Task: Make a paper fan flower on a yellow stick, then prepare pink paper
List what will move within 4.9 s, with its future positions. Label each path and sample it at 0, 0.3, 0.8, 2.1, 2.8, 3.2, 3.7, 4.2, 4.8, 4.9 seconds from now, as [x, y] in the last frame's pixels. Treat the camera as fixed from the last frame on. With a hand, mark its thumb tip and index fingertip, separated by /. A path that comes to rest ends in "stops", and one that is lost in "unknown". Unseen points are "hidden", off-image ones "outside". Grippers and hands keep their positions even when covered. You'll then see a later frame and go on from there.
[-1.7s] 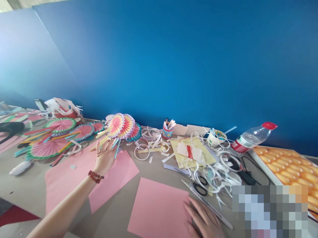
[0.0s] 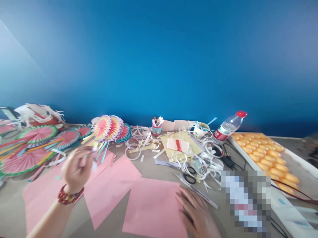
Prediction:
white tape roll: [133, 151] [133, 151] [133, 151] [133, 151] [133, 151] [133, 151] [133, 151] [135, 151] [162, 189] [163, 189]
lavender paper strip: [94, 156] [156, 153] [150, 160] stops
slim silver craft knife: [201, 194] [201, 194] [201, 194] [201, 194] [188, 184] [183, 179] [189, 184] [191, 187] [196, 192] [196, 192]
left hand: [96, 156]/[94, 152] [154, 157]/[155, 153] [158, 158]/[164, 155] [134, 199]/[137, 177] [136, 203]/[137, 177] [136, 206]/[139, 179] [130, 164]/[134, 159] [134, 160]/[134, 161] [151, 189]/[151, 184] [151, 189]/[152, 185]
right hand: [181, 210]/[175, 195] [180, 211]/[175, 195] [181, 211]/[176, 195] [183, 210]/[175, 194] [192, 197]/[185, 187] [199, 192]/[191, 184] [195, 191]/[191, 183] [194, 195]/[188, 184] [167, 206]/[163, 208] [168, 206]/[163, 208]

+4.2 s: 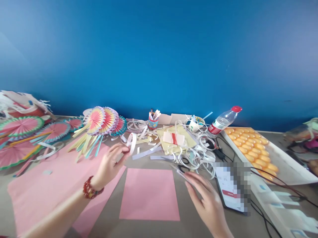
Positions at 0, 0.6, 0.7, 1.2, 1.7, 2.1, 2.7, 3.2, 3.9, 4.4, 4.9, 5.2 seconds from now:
white tape roll: [131, 144] [159, 182] [160, 181] [160, 180] [159, 179] [159, 183] [183, 171] [180, 174] [181, 166] [178, 164] stops
left hand: [130, 154]/[130, 155] [148, 182]/[148, 177] [147, 182]/[148, 177] [147, 178]/[146, 181] [146, 178]/[145, 180] [143, 181]/[142, 185] [131, 163]/[130, 166] [129, 168]/[129, 171] [129, 167]/[129, 170] [127, 165]/[128, 168] stops
right hand: [189, 185]/[183, 176] [164, 197]/[160, 199] [164, 197]/[159, 199] [161, 196]/[157, 198] [160, 194]/[157, 198] [160, 197]/[161, 202] [181, 173]/[181, 177] [181, 175]/[183, 183] [176, 170]/[178, 177] [173, 169]/[174, 175] stops

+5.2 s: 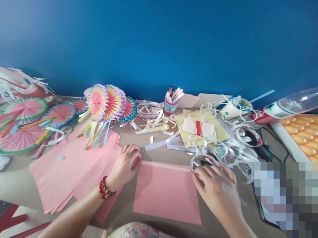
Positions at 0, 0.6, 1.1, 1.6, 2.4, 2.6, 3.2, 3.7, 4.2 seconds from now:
left hand: [138, 159]/[140, 162] [138, 159]/[140, 162] [138, 159]/[140, 162] [138, 159]/[140, 162] [137, 159]/[139, 160] [136, 159]/[139, 160] [168, 189]/[177, 179] [167, 191]/[176, 175] [179, 195]/[186, 175]

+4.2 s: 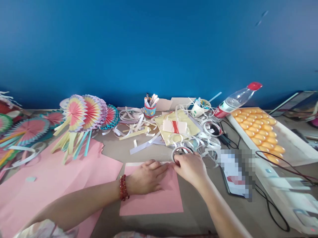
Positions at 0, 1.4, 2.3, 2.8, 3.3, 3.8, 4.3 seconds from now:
white tape roll: [183, 155] [186, 156] [187, 156] [189, 158] [193, 158] [197, 156] [192, 164]
left hand: [164, 190]/[169, 170] [166, 188]/[170, 171] [171, 192]/[173, 171] [170, 193]/[173, 170] [170, 192]/[173, 170] [167, 179]/[175, 163] [167, 206]/[173, 172]
right hand: [173, 162]/[179, 166] [180, 164]/[182, 166] [182, 164]/[181, 167] [182, 164]/[184, 169] [187, 164]/[189, 169] [191, 163]/[194, 170] [204, 171]/[196, 181]

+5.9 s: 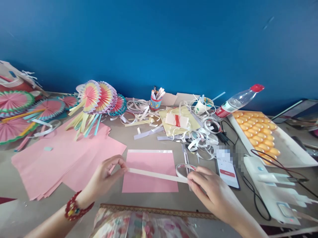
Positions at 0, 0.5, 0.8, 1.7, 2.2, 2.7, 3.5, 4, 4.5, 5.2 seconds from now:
white tape roll: [186, 172] [192, 172] [193, 169] [189, 178] stops
slim silver craft knife: [186, 159] [189, 157] [198, 157] stops
left hand: [127, 166]/[124, 173] [130, 171]/[128, 177] [133, 166]/[131, 171] [123, 182]/[123, 188] [122, 184]/[121, 189] [122, 185]/[122, 190] [121, 186]/[123, 189] [121, 186]/[122, 188] [120, 186]/[121, 187] [135, 189]/[138, 191]
right hand: [191, 179]/[192, 186] [188, 179]/[189, 184] [191, 175]/[190, 177] [185, 189]/[186, 192] stops

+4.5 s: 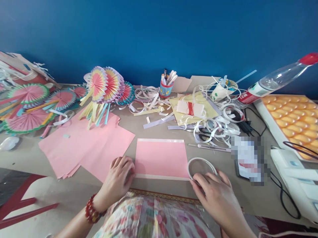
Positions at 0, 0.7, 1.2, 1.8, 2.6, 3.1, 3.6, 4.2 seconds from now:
left hand: [131, 172]/[133, 173] [146, 176]/[149, 178] [144, 175]/[153, 176] [146, 176]/[159, 176] [154, 182]/[166, 178] [159, 180]/[177, 179] [176, 186]/[179, 182] [177, 197]/[186, 179]

